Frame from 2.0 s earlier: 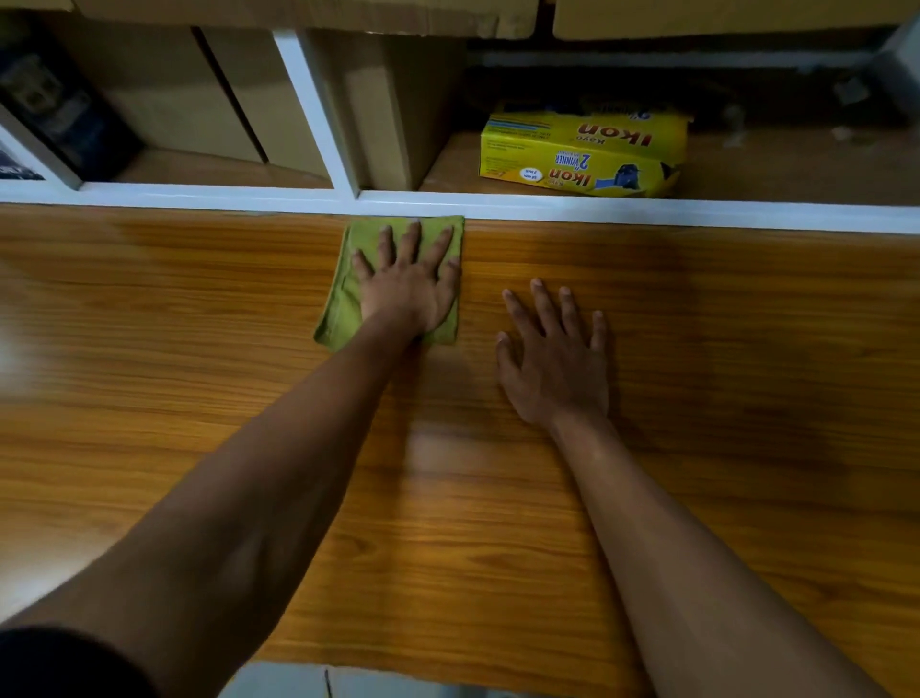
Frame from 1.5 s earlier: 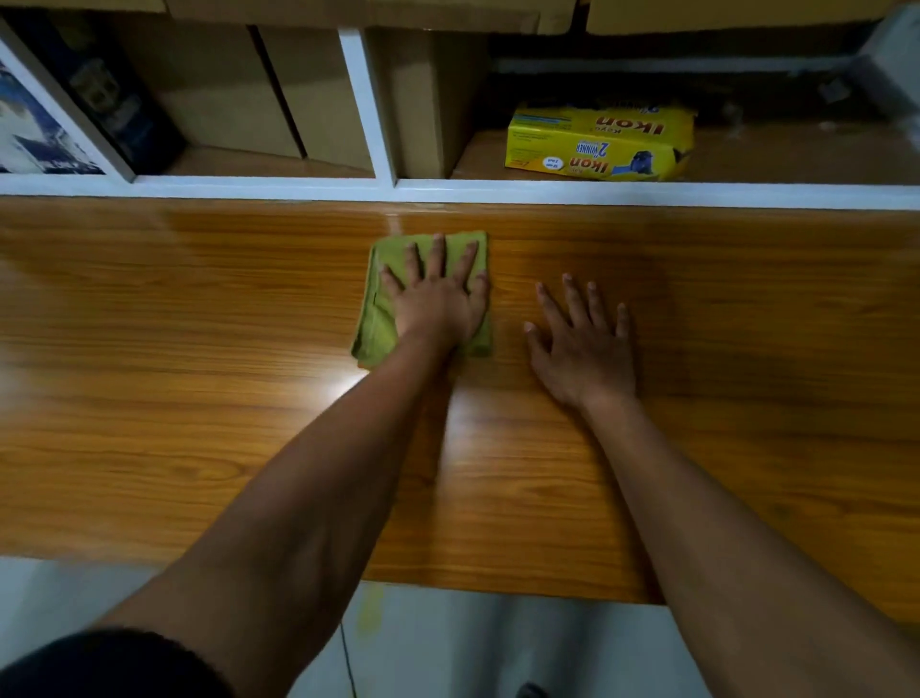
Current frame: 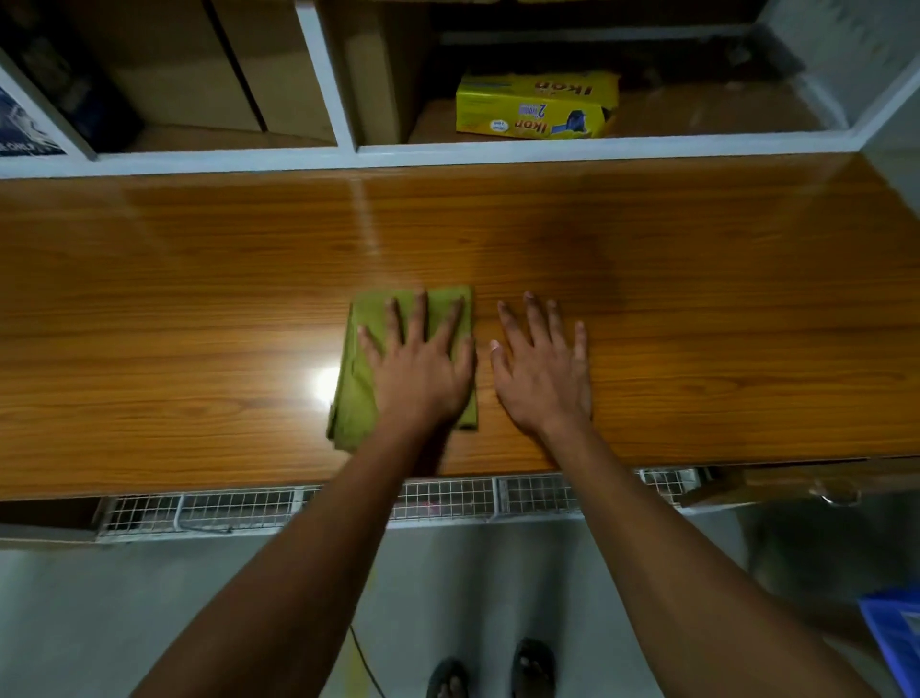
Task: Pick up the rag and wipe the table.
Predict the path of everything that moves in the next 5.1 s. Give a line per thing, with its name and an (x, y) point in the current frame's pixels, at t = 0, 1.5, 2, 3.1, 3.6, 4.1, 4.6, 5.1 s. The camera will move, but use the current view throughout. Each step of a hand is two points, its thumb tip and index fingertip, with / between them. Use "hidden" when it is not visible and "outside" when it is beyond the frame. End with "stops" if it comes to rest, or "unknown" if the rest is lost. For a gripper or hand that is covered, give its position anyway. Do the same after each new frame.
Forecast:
green folded rag: (405, 364) (512, 413) (487, 285) (493, 209) (492, 206) (505, 214) (523, 244) (571, 226)
left hand: (468, 333)/(450, 294) (570, 381)/(552, 338) (542, 261)/(528, 230) (541, 190)/(527, 168) (539, 186)/(526, 165) (554, 196)/(541, 171) (575, 222)/(558, 195) (624, 203)/(602, 178)
right hand: (496, 341)/(509, 298) (580, 338)/(584, 295) (577, 287)/(579, 250) (570, 252)/(573, 219) (573, 233)/(579, 201) (582, 233)/(580, 203) (611, 251)/(607, 219) (668, 257)/(665, 225)

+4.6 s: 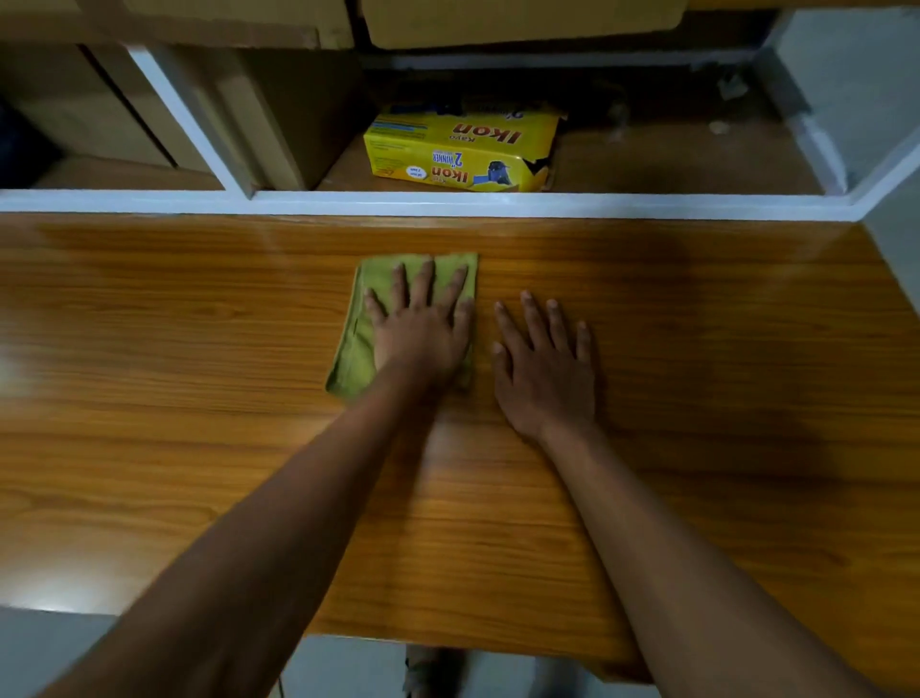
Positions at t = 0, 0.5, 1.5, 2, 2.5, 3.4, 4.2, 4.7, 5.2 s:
green folded rag: (407, 322) (475, 299) (485, 351) (479, 360) (470, 517) (467, 416) (478, 480) (575, 508) (587, 493)
left hand: (466, 303)/(456, 265) (534, 279)/(518, 245) (546, 331)/(534, 289) (540, 338)/(527, 294) (544, 483)/(531, 422) (540, 400)/(522, 351) (552, 456)/(540, 399) (663, 490)/(630, 427) (490, 438)/(478, 388)
right hand: (498, 343)/(505, 301) (569, 356)/(573, 313) (569, 357)/(572, 314) (569, 357)/(574, 312) (569, 359)/(575, 315) (584, 474)/(597, 415) (586, 470)/(599, 411) (682, 538)/(686, 476) (533, 461)/(537, 404)

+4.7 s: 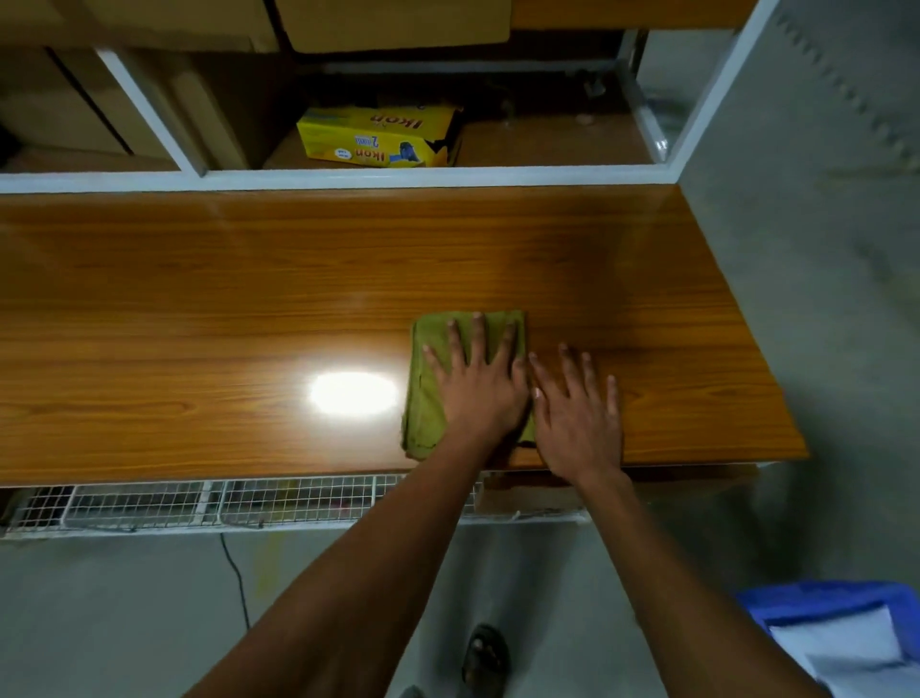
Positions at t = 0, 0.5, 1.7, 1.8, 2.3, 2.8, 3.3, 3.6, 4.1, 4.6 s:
green folded rag: (467, 381) (475, 370) (528, 365) (523, 373) (526, 344) (526, 274) (532, 276) (522, 330) (521, 252) (514, 233)
left hand: (523, 357)/(505, 322) (403, 336)/(396, 305) (428, 340)/(419, 304) (427, 340)/(418, 304) (440, 321)/(434, 286) (457, 274)/(451, 243) (456, 275)/(450, 242) (456, 273)/(452, 241) (461, 253)/(455, 221) (458, 253)/(453, 220)
right hand: (537, 389)/(541, 350) (434, 348)/(438, 311) (484, 342)/(489, 304) (476, 348)/(484, 309) (484, 323)/(487, 288) (491, 258)/(491, 230) (497, 256)/(501, 229) (481, 314)/(482, 278) (488, 236)/(493, 209) (480, 217)/(485, 192)

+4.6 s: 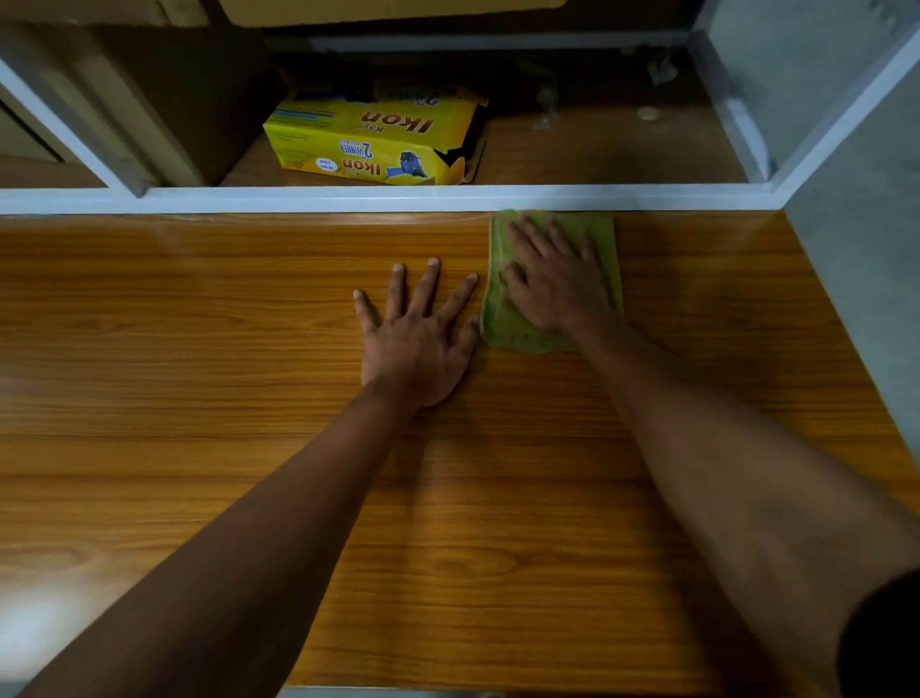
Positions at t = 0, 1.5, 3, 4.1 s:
green folded rag: (552, 281) (584, 320) (692, 316) (726, 530)
left hand: (473, 316)/(468, 268) (479, 318)/(471, 268) (581, 296)/(568, 251) (592, 394)/(580, 339)
right hand: (505, 260)/(513, 222) (536, 292)/(541, 247) (643, 297)/(635, 251) (663, 509)/(645, 431)

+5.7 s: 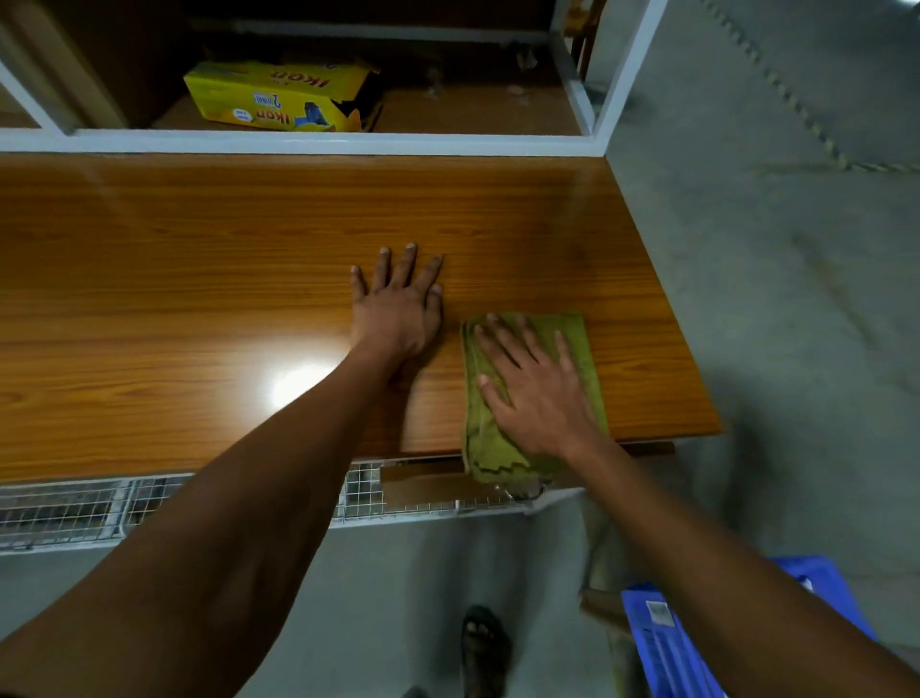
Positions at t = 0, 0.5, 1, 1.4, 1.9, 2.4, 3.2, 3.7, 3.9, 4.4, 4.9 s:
green folded rag: (532, 394) (603, 376) (652, 350) (657, 362) (639, 330) (621, 284) (614, 265) (607, 245) (595, 204) (593, 200) (595, 212)
left hand: (436, 284)/(435, 253) (495, 361)/(480, 319) (582, 325)/(566, 286) (583, 317)/(568, 280) (554, 279)/(551, 249) (551, 271)/(545, 240) (542, 212)/(531, 184) (540, 213)/(530, 182) stops
right hand: (481, 373)/(486, 323) (555, 354)/(553, 307) (623, 330)/(613, 289) (625, 344)/(613, 302) (604, 315)/(593, 274) (592, 266)/(586, 233) (579, 251)/(573, 218) (577, 230)/(573, 198) (575, 187)/(573, 167) (569, 185)/(570, 165) (568, 193)/(570, 171)

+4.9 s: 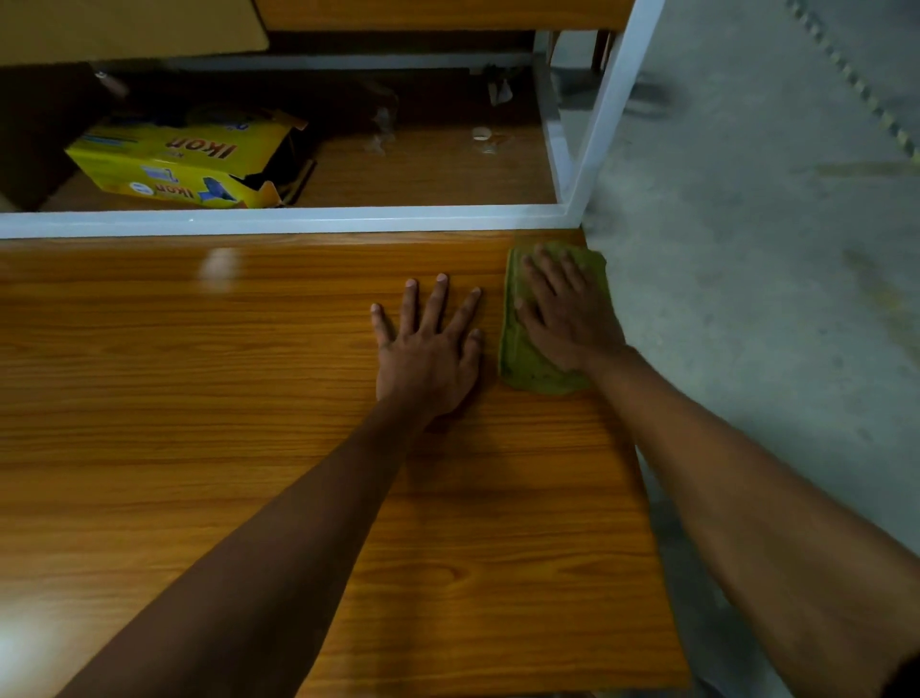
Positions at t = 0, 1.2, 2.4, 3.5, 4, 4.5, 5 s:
green folded rag: (556, 317) (473, 513) (316, 572) (216, 670) outside outside outside
left hand: (475, 330)/(470, 285) (338, 498)/(333, 438) (171, 519)/(176, 453) outside outside outside outside
right hand: (518, 297)/(529, 258) (417, 494)/(436, 425) (249, 543)/(278, 467) outside/(261, 682) outside outside outside

